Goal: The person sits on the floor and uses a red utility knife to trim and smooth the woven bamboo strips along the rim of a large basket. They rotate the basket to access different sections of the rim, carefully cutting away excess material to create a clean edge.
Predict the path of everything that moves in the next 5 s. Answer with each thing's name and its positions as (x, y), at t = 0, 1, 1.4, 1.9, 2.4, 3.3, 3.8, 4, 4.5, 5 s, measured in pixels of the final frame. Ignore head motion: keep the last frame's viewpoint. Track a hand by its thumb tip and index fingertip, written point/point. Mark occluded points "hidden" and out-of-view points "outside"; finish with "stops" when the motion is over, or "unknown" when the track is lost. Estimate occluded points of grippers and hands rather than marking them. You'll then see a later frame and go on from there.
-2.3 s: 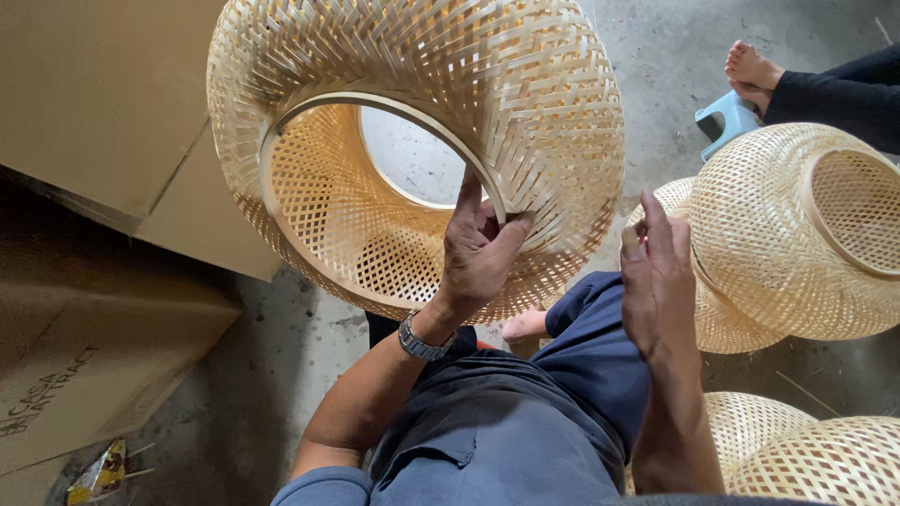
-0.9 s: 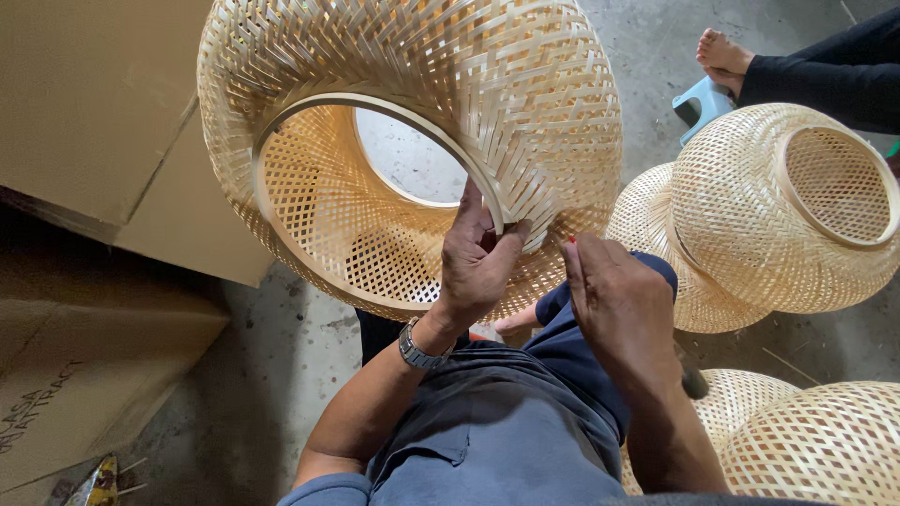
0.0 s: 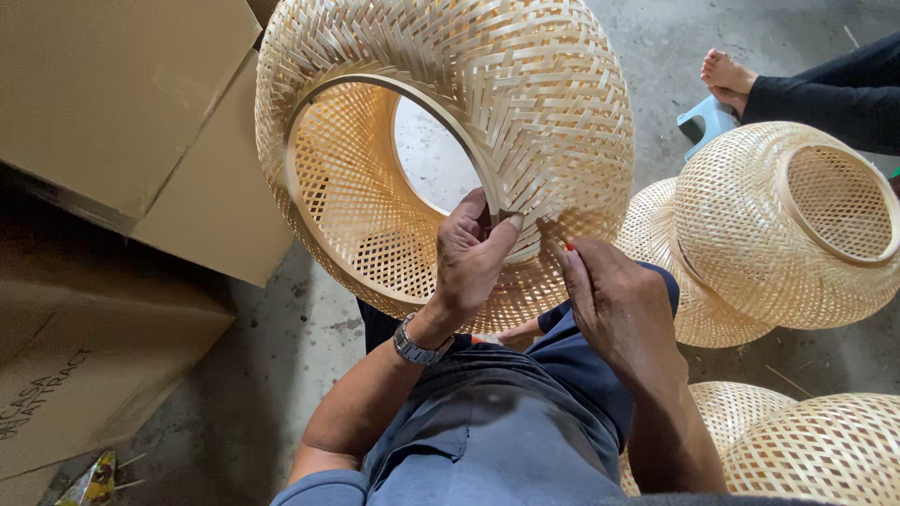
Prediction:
red utility knife with long dark handle: (574, 250) (601, 218) (607, 226) (579, 215) (557, 211) (646, 195) (630, 257) (573, 274) (558, 271) (642, 257)
left hand: (514, 219)/(522, 195) (521, 222)/(524, 191) (519, 221)/(520, 189) (525, 225)/(522, 193) (526, 222)/(523, 191) (509, 215)/(513, 195) (512, 217)/(516, 202) (512, 216)/(515, 194) (508, 214)/(514, 193) (515, 225)/(500, 178)
right hand: (563, 257)/(568, 245) (586, 240)/(581, 169) (568, 247)/(565, 194) (568, 236)/(540, 195) (564, 237)/(537, 193) (593, 184)/(634, 130) (571, 233)/(576, 190) (552, 273)/(540, 224) (544, 273)/(532, 218) (597, 230)/(625, 183)

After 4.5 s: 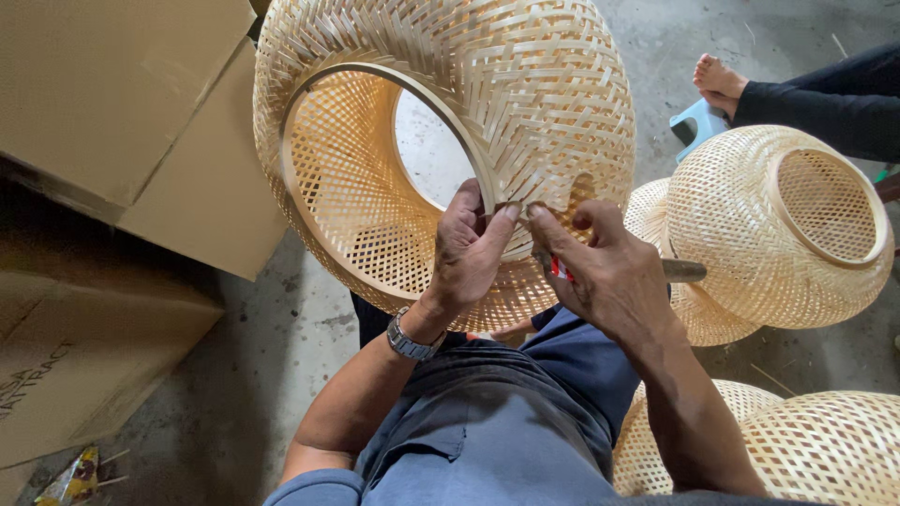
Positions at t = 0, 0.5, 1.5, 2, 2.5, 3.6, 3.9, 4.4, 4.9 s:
large woven bamboo basket: (446, 152) (453, 156) (464, 151) (464, 142) (421, 125) (430, 137) (447, 145) (472, 151) (474, 153)
red utility knife with long dark handle: (560, 267) (644, 254) (640, 262) (625, 282) (592, 261) (622, 228) (626, 230) (618, 205) (604, 207)
left hand: (511, 209)/(517, 188) (518, 220)/(504, 173) (520, 231)/(523, 224) (490, 104)/(496, 95) (500, 114)/(504, 96) (533, 214)/(532, 177) (534, 211)/(531, 162) (541, 213)/(548, 167) (541, 213)/(546, 169)
right hand: (546, 269)/(536, 214) (599, 227)/(629, 180) (594, 250)/(646, 194) (587, 269)/(631, 226) (564, 246)/(578, 215) (567, 210)/(629, 150) (573, 213)/(631, 160) (584, 190)/(612, 173) (582, 190)/(613, 181)

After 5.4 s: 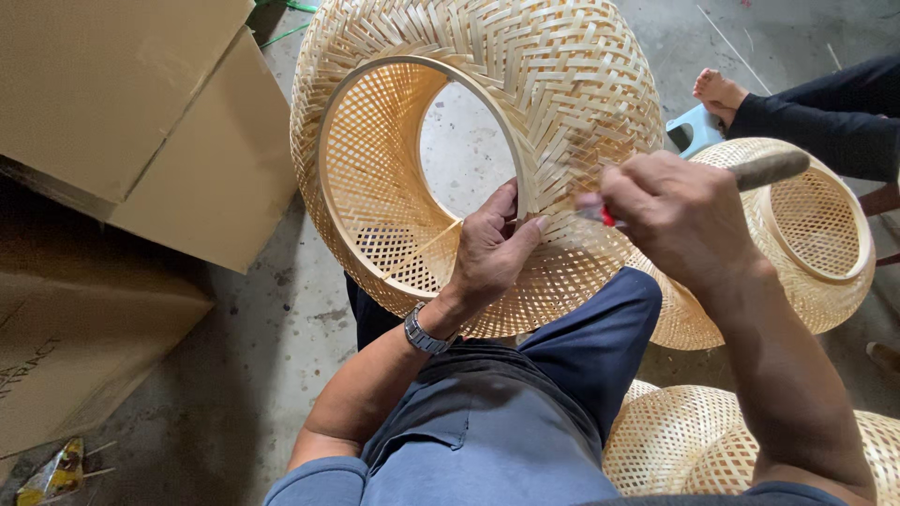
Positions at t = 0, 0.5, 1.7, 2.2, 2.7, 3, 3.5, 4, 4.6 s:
large woven bamboo basket: (477, 155) (477, 154) (472, 155) (473, 152) (468, 150) (469, 152) (471, 154) (475, 155) (506, 158)
red utility knife with long dark handle: (612, 214) (639, 220) (598, 222) (585, 220) (586, 216) (579, 221) (572, 219) (683, 203) (689, 259)
left hand: (542, 220)/(546, 176) (543, 222)/(549, 183) (545, 221)/(549, 185) (548, 222)/(550, 188) (539, 218)/(543, 184) (536, 218)/(540, 184) (540, 222)/(543, 191) (539, 231)/(539, 200) (408, 77)/(455, 71)
right hand: (584, 202)/(609, 186) (600, 218)/(593, 186) (585, 244)/(601, 179) (575, 239)/(562, 197) (569, 235)/(554, 195) (569, 235)/(549, 194) (566, 236)/(551, 197) (624, 199)/(679, 134) (638, 254)/(686, 195)

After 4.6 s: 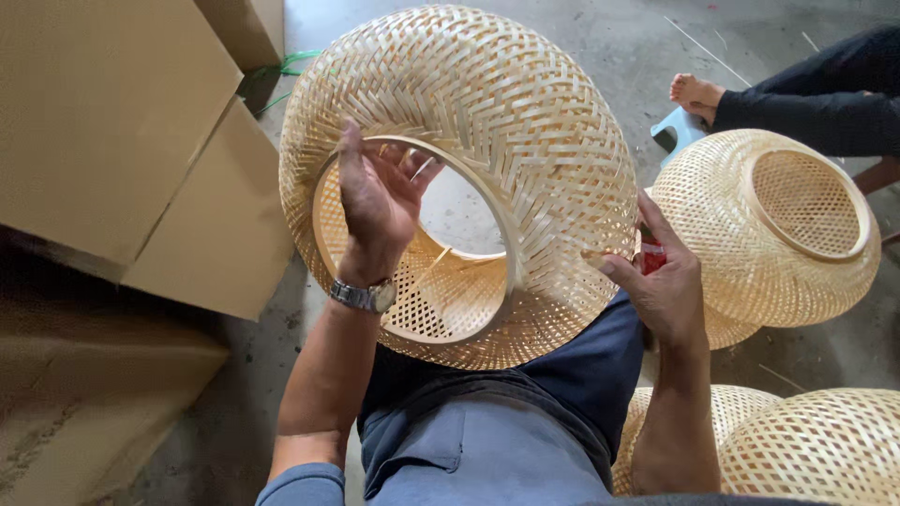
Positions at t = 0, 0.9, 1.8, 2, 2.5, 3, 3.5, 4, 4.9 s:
large woven bamboo basket: (458, 187) (428, 156) (405, 170) (397, 170) (398, 175) (392, 174) (388, 176) (383, 176) (380, 174)
red utility knife with long dark handle: (651, 259) (602, 303) (591, 253) (572, 250) (536, 251) (527, 248) (561, 237) (513, 243) (518, 234)
left hand: (353, 128)/(397, 115) (453, 136)/(471, 137) (470, 191)/(484, 187) (460, 188)/(471, 180) (474, 203)/(476, 186) (481, 200)/(486, 193) (473, 200)/(470, 189) (477, 201)/(483, 200) (485, 203)/(472, 181)
right hand: (601, 260)/(639, 197) (570, 289)/(580, 266) (554, 231)/(570, 201) (559, 242)/(568, 202) (520, 261)/(538, 195) (505, 252)/(514, 196) (540, 227)/(545, 186) (504, 252)/(533, 189) (510, 236)/(520, 195)

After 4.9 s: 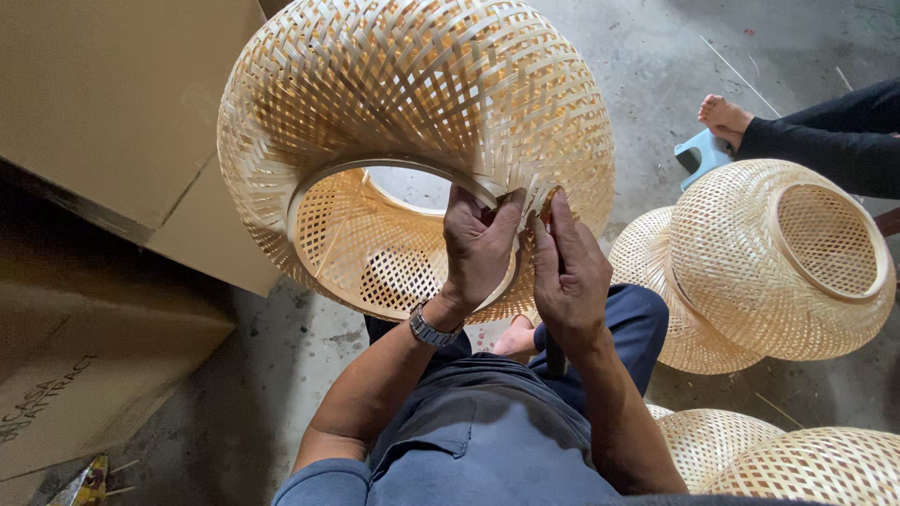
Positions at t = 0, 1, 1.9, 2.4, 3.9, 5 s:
large woven bamboo basket: (416, 157) (404, 154) (415, 153) (414, 156) (418, 160) (435, 167)
red utility knife with long dark handle: (548, 232) (548, 249) (542, 233) (548, 234) (653, 213) (587, 280)
left hand: (519, 198)/(508, 174) (479, 179)/(470, 163) (483, 185)/(477, 165) (488, 184)/(483, 170) (479, 186)/(481, 178) (491, 163)/(484, 128)
right hand: (540, 233)/(556, 193) (536, 258)/(563, 201) (531, 246)/(547, 191) (537, 243)/(551, 188) (616, 189)/(656, 149) (551, 272)/(565, 238)

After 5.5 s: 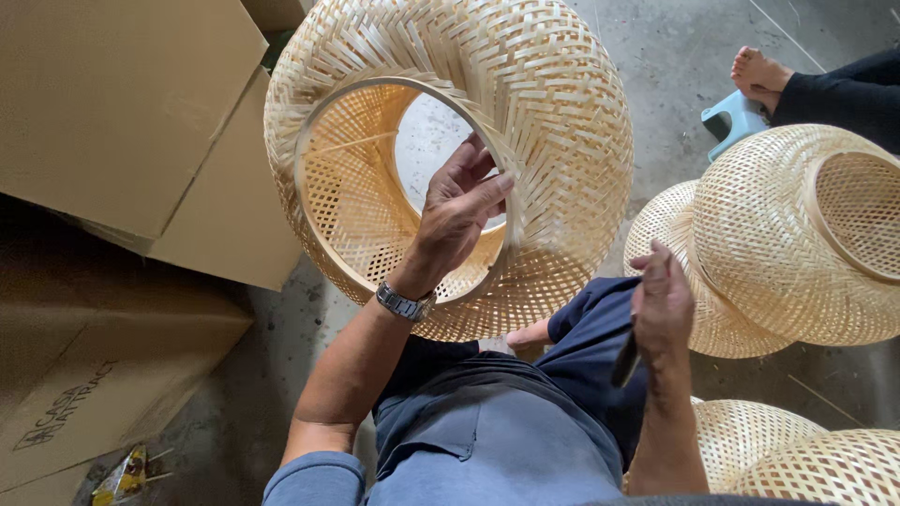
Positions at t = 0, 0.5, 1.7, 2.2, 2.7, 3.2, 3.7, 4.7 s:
large woven bamboo basket: (447, 162) (483, 172) (498, 189) (517, 205) (514, 206) (511, 206) (504, 202) (500, 199)
red utility knife with long dark handle: (634, 330) (651, 294) (654, 346) (647, 299) (606, 284) (596, 281) (594, 273) (579, 264)
left hand: (504, 178)/(500, 125) (525, 211)/(526, 137) (529, 248)/(537, 169) (565, 268)/(584, 230) (567, 277)/(586, 238) (567, 279)/(585, 239) (567, 274)/(577, 231) (560, 269)/(568, 233)
right hand: (649, 261)/(647, 243) (611, 278)/(654, 227) (659, 337)/(657, 313) (632, 320)/(645, 267) (611, 317)/(614, 271) (603, 311)/(600, 268) (602, 302)/(595, 263) (596, 297)/(576, 265)

